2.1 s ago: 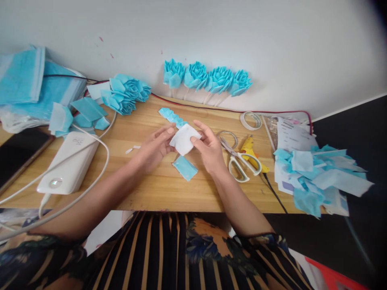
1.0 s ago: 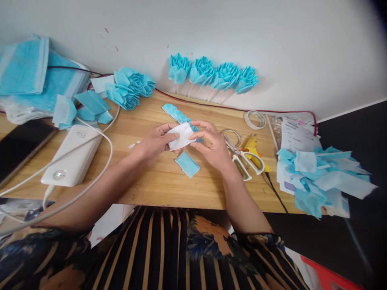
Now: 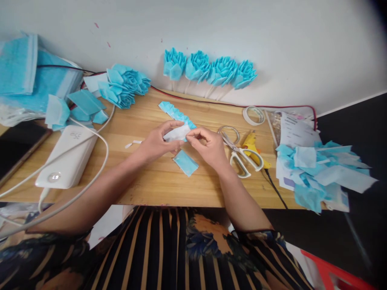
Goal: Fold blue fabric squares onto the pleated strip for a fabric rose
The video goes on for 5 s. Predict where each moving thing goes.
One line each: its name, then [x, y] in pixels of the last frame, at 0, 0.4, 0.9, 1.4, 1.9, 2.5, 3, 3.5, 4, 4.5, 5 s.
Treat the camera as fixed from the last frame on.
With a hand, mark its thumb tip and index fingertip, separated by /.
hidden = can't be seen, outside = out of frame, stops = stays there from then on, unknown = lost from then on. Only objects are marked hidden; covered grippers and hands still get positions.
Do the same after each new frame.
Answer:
blue and white fabric square: [178, 134] [178, 135] [187, 129] [183, 127] [187, 146] [179, 131] [178, 128] [180, 129] [181, 130] [177, 129] [175, 127]
left hand: [186, 143]/[184, 125] [181, 141]/[183, 125] [178, 133]/[176, 113] [183, 131]/[185, 133] [187, 146]/[185, 153] [180, 130]/[179, 135] [179, 131]/[178, 136] [180, 134]/[177, 143] [183, 139]/[179, 142] [178, 137]/[174, 139] [178, 135]/[175, 138]
right hand: [188, 137]/[187, 140] [189, 136]/[188, 119] [192, 133]/[194, 119] [187, 135]/[192, 115] [187, 137]/[188, 119] [187, 141]/[178, 133] [184, 138]/[183, 140] [187, 135]/[190, 136] [193, 130]/[191, 133] [198, 127]/[199, 119] [189, 135]/[188, 137]

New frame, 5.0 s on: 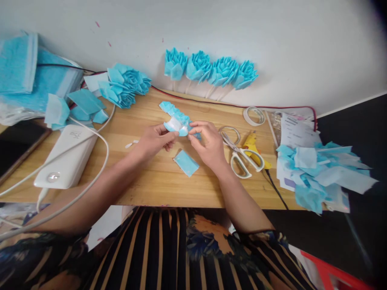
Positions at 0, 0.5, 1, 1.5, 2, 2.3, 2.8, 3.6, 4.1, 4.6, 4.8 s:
blue and white fabric square: [176, 126] [182, 134] [187, 127] [189, 142] [185, 143] [185, 143] [184, 142] [187, 140] stops
left hand: [179, 134]/[176, 138] [183, 144]/[181, 144] [187, 137]/[183, 144] [185, 146]/[180, 152] [182, 139]/[179, 148] [183, 138]/[179, 147] [183, 135]/[176, 147] [183, 136]/[179, 147] [183, 131]/[178, 148] [184, 136]/[180, 143] [183, 136]/[178, 143]
right hand: [190, 135]/[189, 137] [183, 143]/[184, 118] [186, 136]/[191, 115] [183, 142]/[185, 138] [188, 140]/[188, 138] [193, 139]/[188, 142] [191, 138]/[187, 134] [187, 138]/[186, 137] [186, 141]/[188, 136] [185, 140]/[184, 130] [183, 140]/[183, 131]

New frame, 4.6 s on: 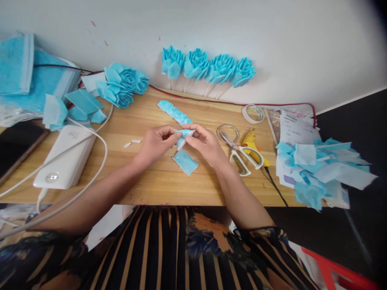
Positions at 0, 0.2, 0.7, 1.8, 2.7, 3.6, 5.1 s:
right hand: [183, 139]/[182, 129] [182, 138]/[182, 130] [184, 137]/[184, 128] [191, 133]/[183, 133] [192, 134]/[181, 135] [189, 132]/[187, 137] [185, 135]/[185, 137]

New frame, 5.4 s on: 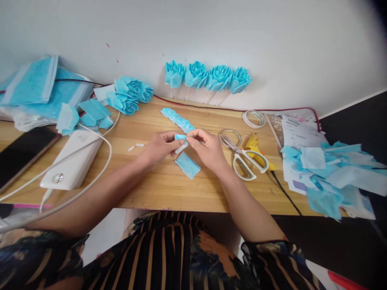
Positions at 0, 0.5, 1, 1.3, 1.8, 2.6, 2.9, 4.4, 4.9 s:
blue and white fabric square: [181, 142] [175, 134] [176, 133] [176, 132] [177, 132] [181, 135] stops
left hand: [187, 142]/[183, 145] [181, 132]/[180, 134] [182, 134]/[181, 135] [182, 132]/[182, 133] [182, 134]/[180, 135] [184, 138]/[182, 139] [185, 137]/[182, 141] [186, 139]/[180, 143] [186, 140]/[181, 142]
right hand: [188, 137]/[188, 141] [183, 145]/[173, 140] [179, 143]/[174, 147] [179, 141]/[177, 143] [183, 138]/[183, 139] [185, 138]/[190, 128] [184, 139]/[186, 128] [187, 137]/[189, 124] [183, 138]/[186, 125]

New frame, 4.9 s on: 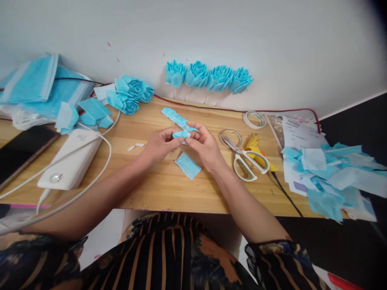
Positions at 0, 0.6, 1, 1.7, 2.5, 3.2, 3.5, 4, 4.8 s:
blue and white fabric square: [182, 135] [180, 135] [181, 134] [180, 136] [211, 145] [200, 155] [202, 152] [201, 157] [197, 169]
white-handled scissors: [245, 156] [245, 156] [245, 156] [245, 158] [277, 170] [228, 148] [261, 160] [268, 147] [238, 168]
thin roll of double-sided tape: [230, 139] [230, 139] [230, 139] [230, 139] [230, 139] [229, 142] [232, 161] [218, 147] [206, 137]
left hand: [186, 140]/[182, 141] [183, 138]/[179, 141] [182, 138]/[176, 142] [184, 140]/[177, 145] [218, 153]/[214, 147] [204, 160]/[202, 158] [209, 158]/[199, 157] [211, 164]/[198, 163] [198, 166]/[200, 171]
right hand: [184, 138]/[186, 124] [194, 130]/[190, 125] [194, 128]/[186, 129] [242, 152]/[239, 148] [272, 177]/[268, 157] [228, 149]/[222, 139] [236, 165]/[230, 148] [240, 150]/[240, 134] [221, 163]/[217, 144]

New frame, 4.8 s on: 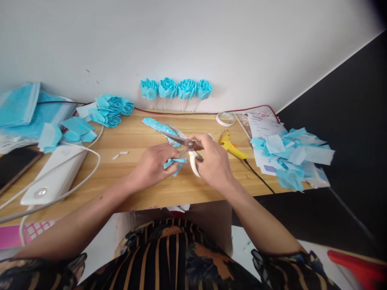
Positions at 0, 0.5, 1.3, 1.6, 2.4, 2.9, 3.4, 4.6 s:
blue and white fabric square: [174, 164] [168, 151] [170, 151] [170, 151] [207, 137] [176, 143] [174, 150] [174, 152]
white-handled scissors: [191, 148] [223, 139] [198, 148] [199, 148] [225, 166] stops
thin roll of double-sided tape: [178, 135] [185, 144] [175, 140] [176, 142] [209, 142] stops
small piece of tape: hidden hidden hidden [191, 133] [204, 150] [210, 159] [189, 149] [178, 150]
left hand: [175, 161]/[177, 164] [171, 154]/[167, 154] [169, 152]/[170, 155] [169, 152]/[170, 156] [205, 139]/[205, 138] [181, 146]/[177, 148] [177, 153]/[173, 156] [176, 153]/[173, 156]
right hand: [193, 155]/[187, 139] [219, 138]/[203, 137] [192, 154]/[195, 142] [191, 156]/[197, 155] [220, 166]/[215, 160] [214, 159]/[213, 162] [197, 153]/[190, 153] [184, 154]/[177, 154]

